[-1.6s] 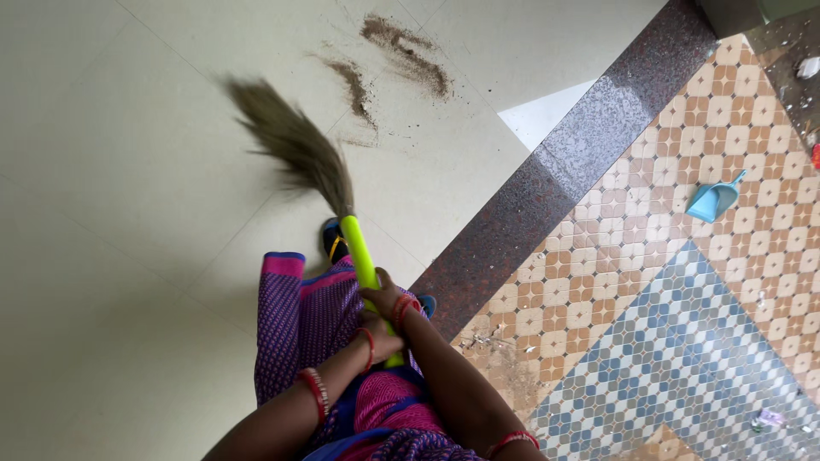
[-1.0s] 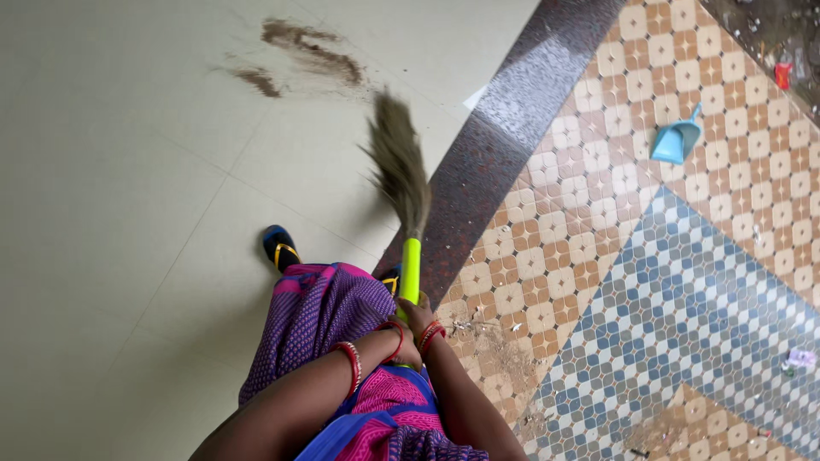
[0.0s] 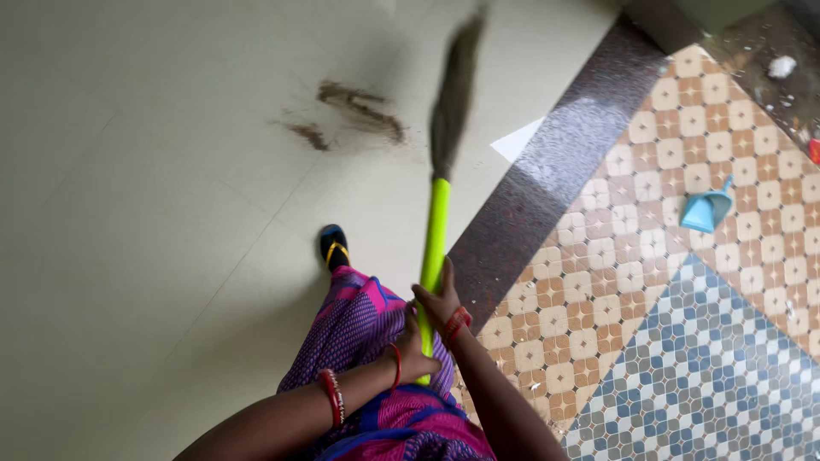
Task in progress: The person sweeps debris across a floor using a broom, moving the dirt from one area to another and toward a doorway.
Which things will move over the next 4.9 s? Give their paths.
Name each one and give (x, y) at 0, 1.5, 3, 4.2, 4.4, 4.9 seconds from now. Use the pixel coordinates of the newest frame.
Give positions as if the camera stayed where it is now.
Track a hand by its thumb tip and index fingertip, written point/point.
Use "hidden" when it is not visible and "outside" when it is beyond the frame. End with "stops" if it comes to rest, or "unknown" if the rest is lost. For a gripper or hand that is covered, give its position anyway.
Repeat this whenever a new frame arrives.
grass broom with neon green handle: (441, 190) (563, 288) (416, 244) (307, 189) (137, 213) outside
left hand: (437, 363)/(406, 301) (517, 378)/(510, 369) (437, 383)/(404, 326) (340, 353)/(314, 297) (243, 371)/(195, 323) (49, 358)/(13, 342)
right hand: (420, 288)/(451, 260) (517, 318)/(526, 320) (407, 314)/(420, 296) (309, 281)/(338, 246) (198, 307)/(221, 258) outside

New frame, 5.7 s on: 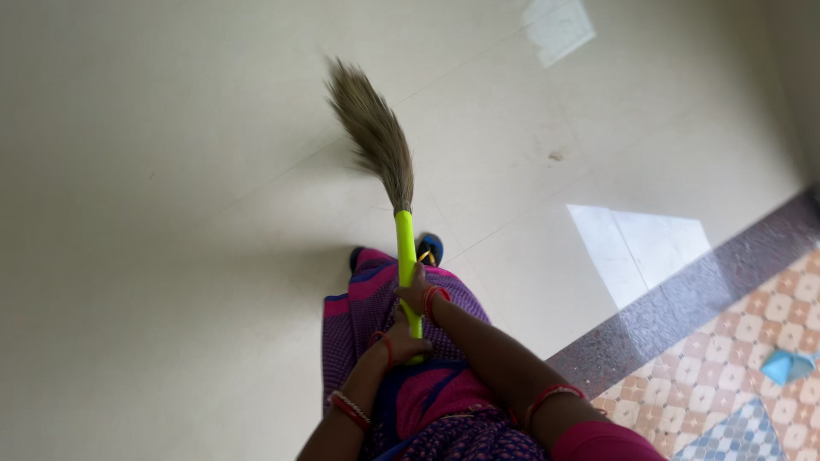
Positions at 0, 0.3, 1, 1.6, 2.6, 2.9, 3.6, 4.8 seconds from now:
grass broom with neon green handle: (404, 214) (455, 201) (626, 245) (744, 237) (752, 361) (813, 397) (802, 193) outside
left hand: (427, 344)/(397, 305) (438, 328)/(430, 287) (605, 352)/(594, 331) (686, 370)/(675, 349) (722, 432)/(698, 412) (774, 438)/(745, 406) (816, 303)/(808, 301) outside
right hand: (392, 290)/(414, 263) (411, 265)/(444, 255) (578, 289)/(575, 290) (688, 300)/(703, 291) (718, 378)/(707, 377) (759, 391)/(755, 396) (769, 254)/(760, 239) outside

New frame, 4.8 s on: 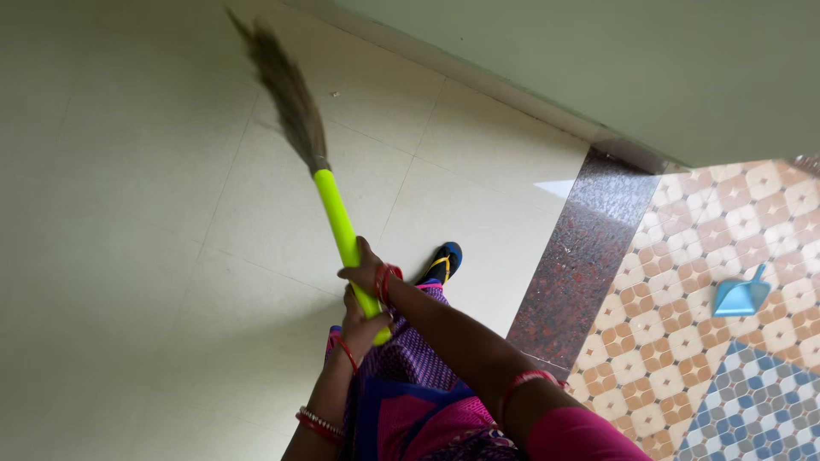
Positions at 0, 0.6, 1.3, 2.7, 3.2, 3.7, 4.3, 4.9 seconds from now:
grass broom with neon green handle: (323, 177) (457, 196) (576, 236) (696, 404) (775, 331) (750, 446) outside outside
left hand: (389, 321)/(360, 282) (448, 323)/(439, 288) (534, 336)/(515, 297) outside (732, 457)/(713, 447) (721, 451)/(689, 440) outside/(668, 455) outside
right hand: (341, 274)/(360, 237) (425, 271)/(443, 263) (517, 273)/(522, 275) (634, 430)/(634, 425) (702, 374)/(706, 364) (688, 405)/(676, 416) (631, 455)/(630, 444) outside

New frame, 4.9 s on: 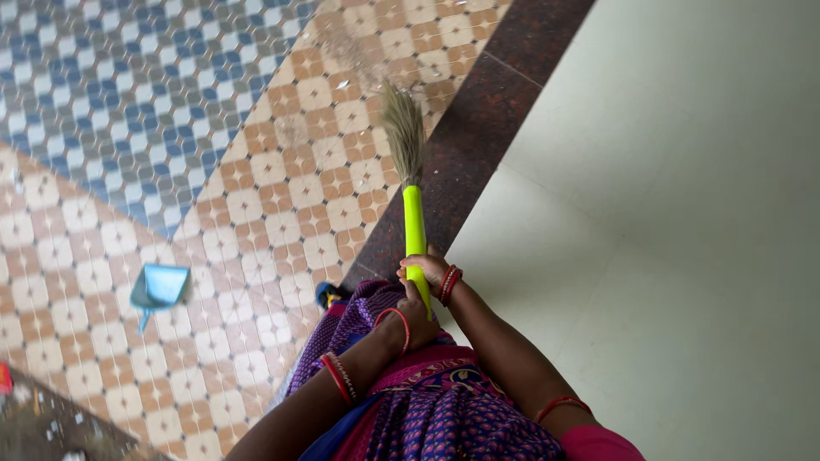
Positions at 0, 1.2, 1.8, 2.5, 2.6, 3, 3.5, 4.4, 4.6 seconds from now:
grass broom with neon green handle: (411, 192) (428, 46) (555, 76) outside outside outside outside outside outside
left hand: (439, 326)/(409, 289) (449, 171)/(430, 158) (532, 115)/(528, 118) (616, 18)/(592, 8) (618, 18)/(605, 11) (588, 28)/(592, 35) outside outside outside
right hand: (403, 261)/(410, 256) (419, 120)/(426, 112) (515, 100)/(513, 106) outside outside outside outside outside outside

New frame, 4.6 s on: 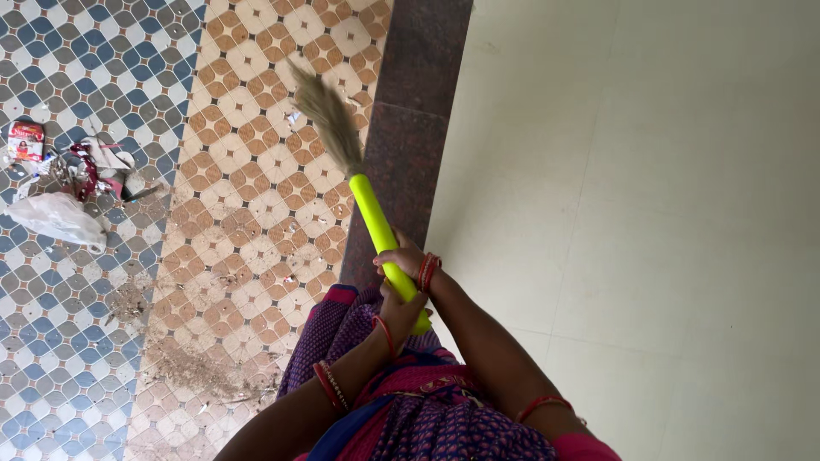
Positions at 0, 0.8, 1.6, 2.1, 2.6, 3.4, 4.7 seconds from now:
grass broom with neon green handle: (359, 183) (483, 127) outside outside outside outside outside
left hand: (424, 292)/(402, 280) (483, 175)/(481, 179) (474, 20)/(456, 21) outside outside outside outside
right hand: (380, 260)/(383, 236) (467, 155)/(461, 165) outside outside outside outside outside

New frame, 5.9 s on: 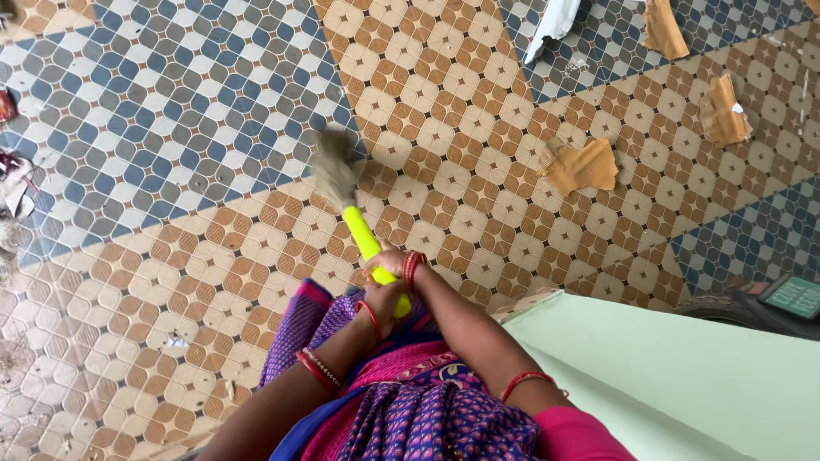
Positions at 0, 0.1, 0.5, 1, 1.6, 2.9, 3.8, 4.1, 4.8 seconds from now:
grass broom with neon green handle: (351, 213) (329, 199) (387, 149) (485, 183) (383, 73) outside outside outside outside
left hand: (410, 284)/(400, 275) (404, 275)/(390, 267) (424, 252)/(408, 238) (483, 229)/(481, 231) (488, 136)/(455, 142) (423, 5)/(416, 11) outside outside outside
right hand: (368, 270)/(371, 251) (359, 261)/(360, 234) (390, 220)/(402, 191) (460, 201)/(460, 203) (435, 141)/(422, 113) (383, 33)/(367, 18) outside outside outside

